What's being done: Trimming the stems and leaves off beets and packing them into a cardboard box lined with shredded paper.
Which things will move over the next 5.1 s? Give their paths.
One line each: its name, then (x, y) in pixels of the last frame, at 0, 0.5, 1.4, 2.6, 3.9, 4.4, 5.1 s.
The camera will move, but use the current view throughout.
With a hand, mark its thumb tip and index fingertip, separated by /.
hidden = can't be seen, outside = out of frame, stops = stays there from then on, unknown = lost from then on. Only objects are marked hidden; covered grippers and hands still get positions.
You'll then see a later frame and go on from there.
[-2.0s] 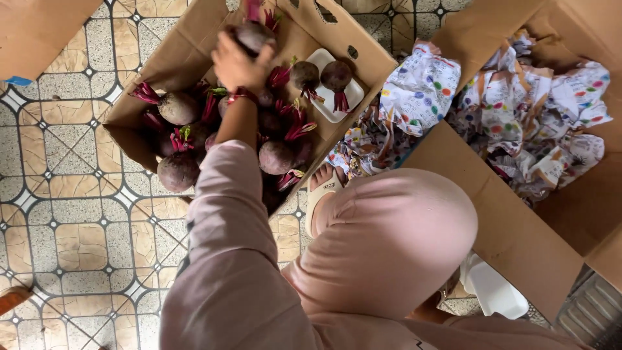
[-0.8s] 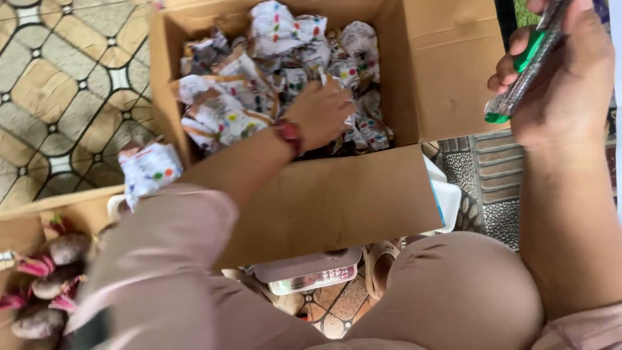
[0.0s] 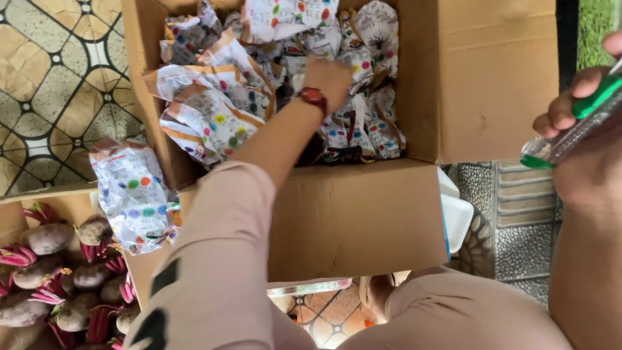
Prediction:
large beet with long red stems: hidden hidden (360, 55) (245, 216) (323, 237) (281, 307) (267, 303)
green and clear utility knife: (581, 122) (567, 93) (614, 98) (394, 247) (374, 315) (380, 312) (371, 306)
crumpled dotted paper wrapper: hidden hidden (360, 48) (254, 293) (207, 255) outside outside
left hand: (336, 84)/(340, 89) (385, 66)/(343, 57) (382, 69)/(339, 58) (227, 252)/(243, 215) (199, 216)/(201, 201) outside/(293, 235) outside/(190, 270)
right hand: outside/(605, 48) (611, 50)/(583, 38) outside (341, 241)/(327, 255) (380, 324)/(335, 248) outside/(306, 241) (334, 323)/(328, 269)

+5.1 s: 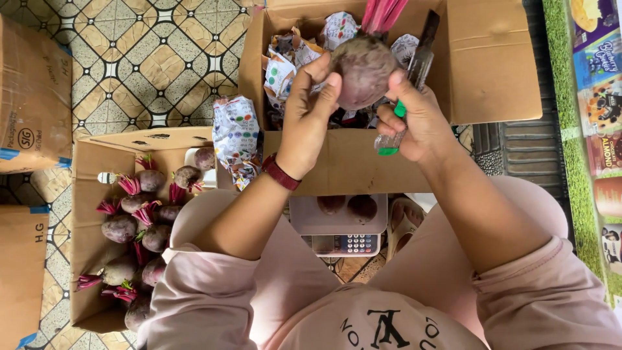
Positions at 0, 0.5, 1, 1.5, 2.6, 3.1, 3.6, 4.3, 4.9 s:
large beet with long red stems: (363, 72) (359, 73) (323, 93) (330, 97) (324, 91) (317, 86) (344, 99) (313, 90) (313, 92)
green and clear utility knife: (410, 86) (413, 80) (397, 74) (381, 96) (375, 93) (405, 90) (392, 89) (399, 102) (399, 106)
left hand: (334, 81)/(330, 57) (371, 112)/(323, 51) (314, 88)/(326, 87) (333, 95)/(333, 73) (347, 105)/(303, 67) (292, 72)/(320, 69) (322, 68)/(333, 83) (286, 49)/(324, 77) (284, 53)/(322, 75)
right hand: (394, 73)/(387, 83) (390, 87)/(386, 69) (404, 85)/(380, 85) (378, 102)/(381, 98) (368, 97)/(382, 95) (412, 59)/(383, 83) (345, 112)/(356, 79) (370, 112)/(374, 73) (369, 113)/(375, 74)

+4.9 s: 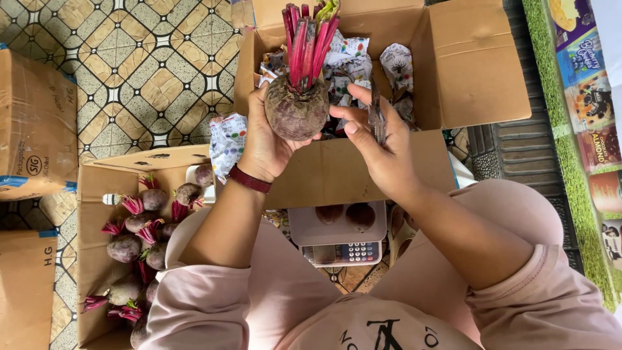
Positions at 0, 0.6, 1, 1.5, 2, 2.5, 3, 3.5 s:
large beet with long red stems: (296, 108) (303, 103) (296, 93) (281, 86) (288, 86) (297, 96) (303, 108) (316, 130)
green and clear utility knife: (377, 117) (377, 109) (393, 92) (370, 110) (371, 112) (380, 105) (395, 93) (405, 100)
left hand: (265, 74)/(305, 91) (300, 95)/(289, 73) (325, 112)/(278, 64) (317, 101)/(252, 67) (317, 103)/(263, 67) (308, 95)/(276, 71) (297, 93)/(297, 87) (333, 150)/(315, 114)
right hand: (349, 125)/(352, 88) (350, 118)/(353, 87) (393, 92)/(387, 89) (379, 95)/(352, 110) (378, 95)/(353, 108) (382, 91)/(364, 94) (401, 75)/(386, 82) (408, 67)/(391, 77)

